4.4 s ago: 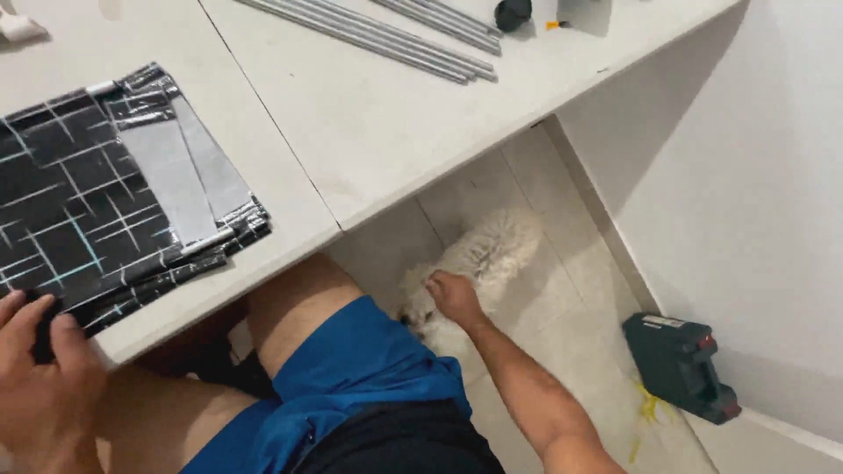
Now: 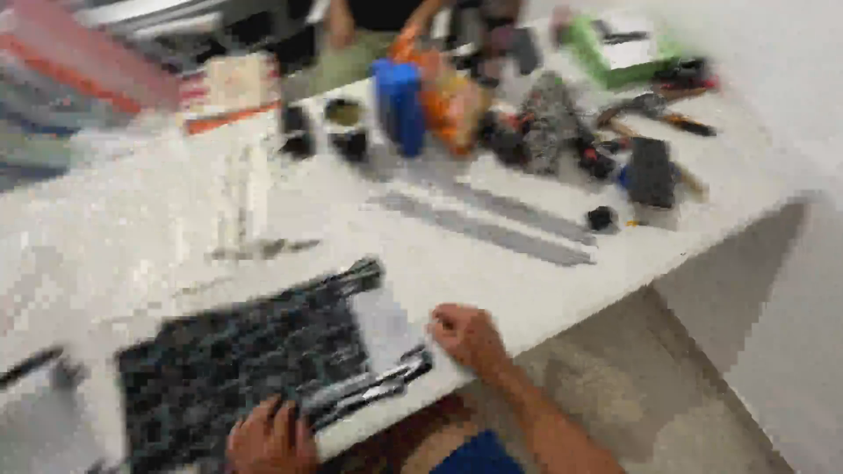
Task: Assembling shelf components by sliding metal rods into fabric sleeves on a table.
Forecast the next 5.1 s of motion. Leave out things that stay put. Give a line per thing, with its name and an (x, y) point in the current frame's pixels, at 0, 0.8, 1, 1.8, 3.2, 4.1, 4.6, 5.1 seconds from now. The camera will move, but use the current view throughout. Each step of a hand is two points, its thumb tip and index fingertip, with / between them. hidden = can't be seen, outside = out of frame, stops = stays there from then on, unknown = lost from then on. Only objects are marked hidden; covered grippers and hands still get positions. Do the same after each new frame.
black and grey fabric shelf panel: (244, 369) (252, 364) (255, 342) outside outside stops
black and grey fabric shelf panel: (382, 323) (382, 323) (382, 323) (382, 323) (290, 342) (279, 336) stops
silver metal rod: hidden hidden hidden hidden (457, 242) (472, 292) (513, 360) (516, 359)
left hand: (302, 414)/(294, 399) (242, 407)/(253, 393) (220, 361)/(235, 343) outside (278, 426)/(273, 408) (331, 385)/(330, 374) (337, 383)/(337, 375) (340, 393)/(342, 387)
right hand: (432, 326)/(431, 322) (425, 360)/(427, 338) (417, 361)/(422, 341) (411, 366)/(418, 347) (443, 306)/(446, 290) (503, 305)/(503, 299) (533, 364)/(536, 356) (540, 358)/(542, 353)

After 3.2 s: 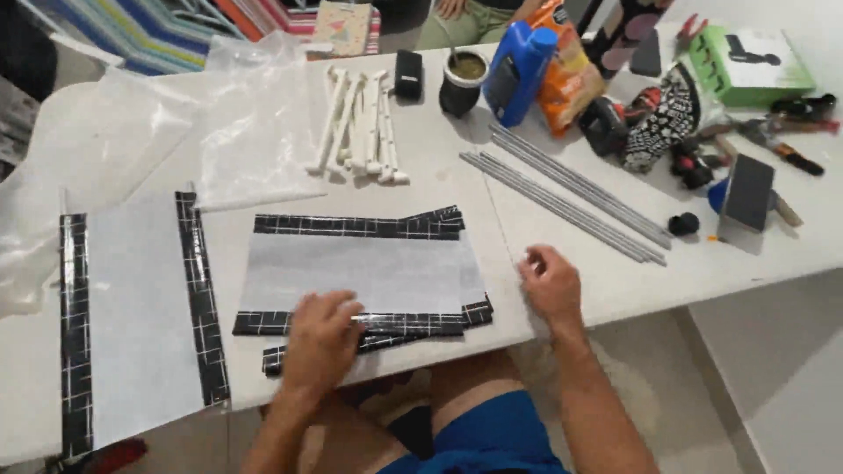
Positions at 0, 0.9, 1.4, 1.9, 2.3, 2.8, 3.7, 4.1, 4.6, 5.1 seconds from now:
black and grey fabric shelf panel: (353, 274) (344, 266) (341, 268) (341, 264) (350, 267) (351, 270) (372, 268) (402, 257) (377, 276) (352, 287)
silver metal rod: (553, 208) (560, 256) (588, 326) (590, 327) (602, 327) (608, 326) (474, 308) (392, 309) (380, 323) hidden
left hand: (360, 325)/(360, 308) (412, 303)/(412, 294) (419, 302)/(420, 296) (424, 309)/(425, 306) (421, 312)/(421, 309) (444, 322)/(447, 317) (433, 308)/(436, 311) (461, 322)/(461, 321) (451, 336)/(453, 334) (458, 297)/(456, 287)
right hand: (523, 265)/(528, 253) (586, 277)/(586, 272) (604, 337)/(608, 332) (612, 334)/(613, 331) (617, 331)/(618, 329) (616, 335)/(622, 328) (541, 319)/(546, 307) (488, 327)/(484, 310) (498, 323)/(492, 307) (573, 240)/(581, 240)

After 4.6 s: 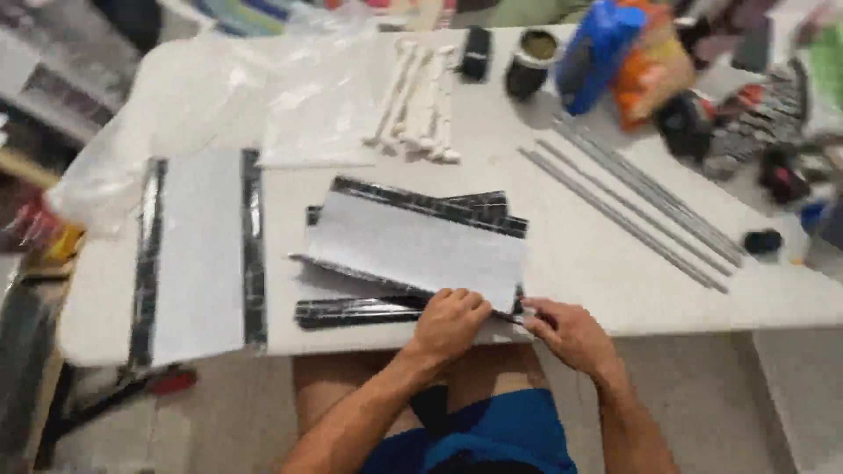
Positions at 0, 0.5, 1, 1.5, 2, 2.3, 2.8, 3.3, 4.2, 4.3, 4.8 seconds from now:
black and grey fabric shelf panel: (415, 248) (407, 252) (404, 254) (405, 253) (403, 253) (414, 260) (419, 266) (426, 267) (224, 197) (184, 215) (188, 244)
silver metal rod: (616, 219) (612, 224) (614, 234) (663, 304) (648, 296) (617, 270) (546, 237) (457, 229) hidden hidden hidden
left hand: (479, 314)/(481, 312) (492, 275)/(491, 266) (504, 232)/(513, 227) (493, 231)/(511, 225) (492, 232)/(511, 225) (515, 234)/(525, 237) (521, 235)/(534, 231) (541, 251)/(545, 244) (166, 194)/(165, 184) (129, 206)/(129, 203) (146, 240)/(119, 220)
right hand: (529, 309)/(526, 292) (625, 237)/(634, 238) (631, 251)/(639, 250) (678, 317)/(679, 310) (660, 303)/(661, 299) (632, 277)/(634, 273) (616, 251)/(619, 242) (544, 252)/(540, 232) (574, 274)/(586, 246) (566, 276)/(578, 248) (598, 257)/(610, 234)

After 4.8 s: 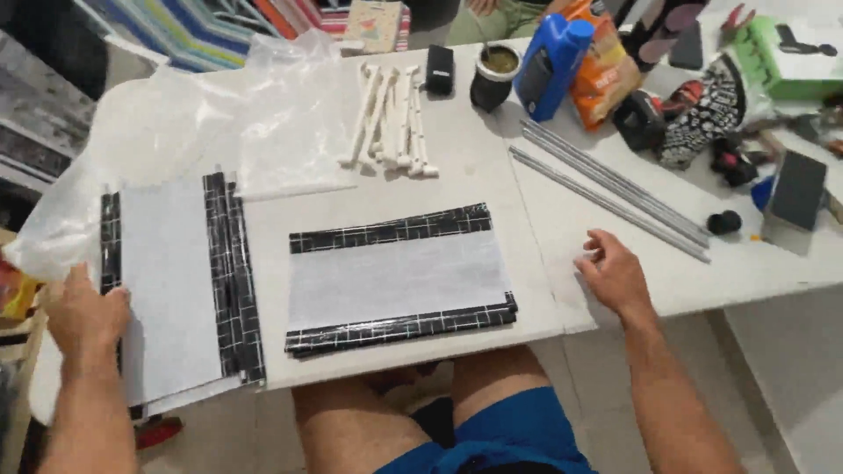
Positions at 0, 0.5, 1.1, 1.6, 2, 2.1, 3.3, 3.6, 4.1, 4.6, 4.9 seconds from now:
black and grey fabric shelf panel: (398, 278) (401, 276) (392, 261) (396, 266) (400, 262) (399, 261) (400, 259) (409, 262) (406, 262) (433, 268) (434, 269)
silver metal rod: (606, 204) (609, 227) (631, 340) (623, 353) (629, 360) (628, 357) (625, 345) (589, 332) (506, 307) (444, 306) (440, 304)
left hand: (123, 287)/(93, 269) (471, 326)/(469, 306) (463, 310)/(468, 299) (489, 327)/(489, 308) (491, 318)/(488, 306) (492, 318)/(487, 306) (489, 318)/(486, 305) (500, 327)/(499, 317) (465, 305)/(471, 304) (488, 310)/(494, 305) (488, 308)/(494, 306)
right hand: (581, 259)/(589, 237) (604, 224)/(611, 225) (627, 346)/(622, 341) (619, 358)/(614, 353) (624, 365)/(619, 360) (624, 365)/(618, 359) (616, 353)/(611, 345) (580, 336)/(574, 327) (574, 325)/(581, 313) (545, 316)/(536, 296) (541, 319)/(535, 294)

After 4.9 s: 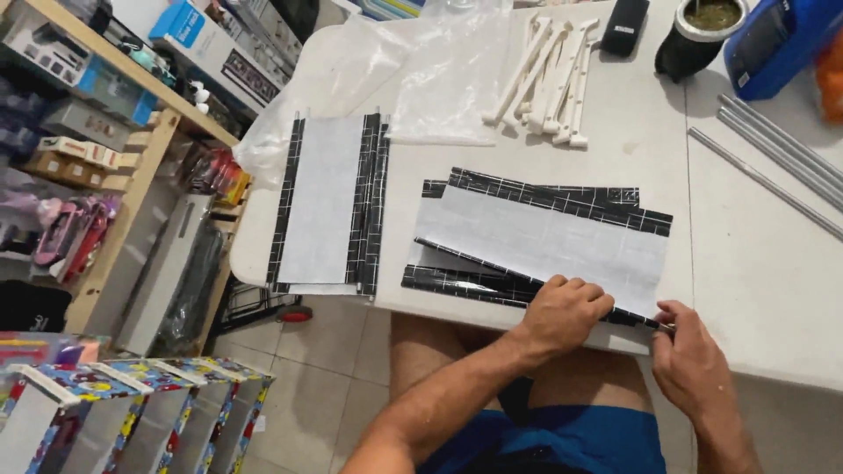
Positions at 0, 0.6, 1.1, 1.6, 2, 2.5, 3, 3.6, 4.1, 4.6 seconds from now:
black and grey fabric shelf panel: (548, 248) (516, 244) (503, 248) (507, 247) (507, 246) (521, 249) (525, 260) (554, 274) (407, 173) (326, 208)
silver metal rod: (769, 190) (769, 190) (814, 261) outside outside (747, 266) (680, 245) (596, 226) hidden hidden
left hand: (596, 303)/(605, 304) (555, 329)/(559, 317) (615, 237)/(625, 226) (611, 229)/(629, 227) (607, 228)/(629, 225) (650, 239)/(654, 237) (661, 237)/(672, 228) (650, 256)/(658, 243) (383, 157)/(383, 146) (314, 201)/(302, 182)
right hand: (660, 334)/(662, 304) (736, 294)/(757, 267) (810, 266)/(812, 264) outside/(841, 309) (842, 303)/(838, 299) (739, 273)/(744, 264) (741, 271)/(751, 263) (702, 276)/(693, 271) (718, 285)/(740, 269) (701, 290)/(722, 275)

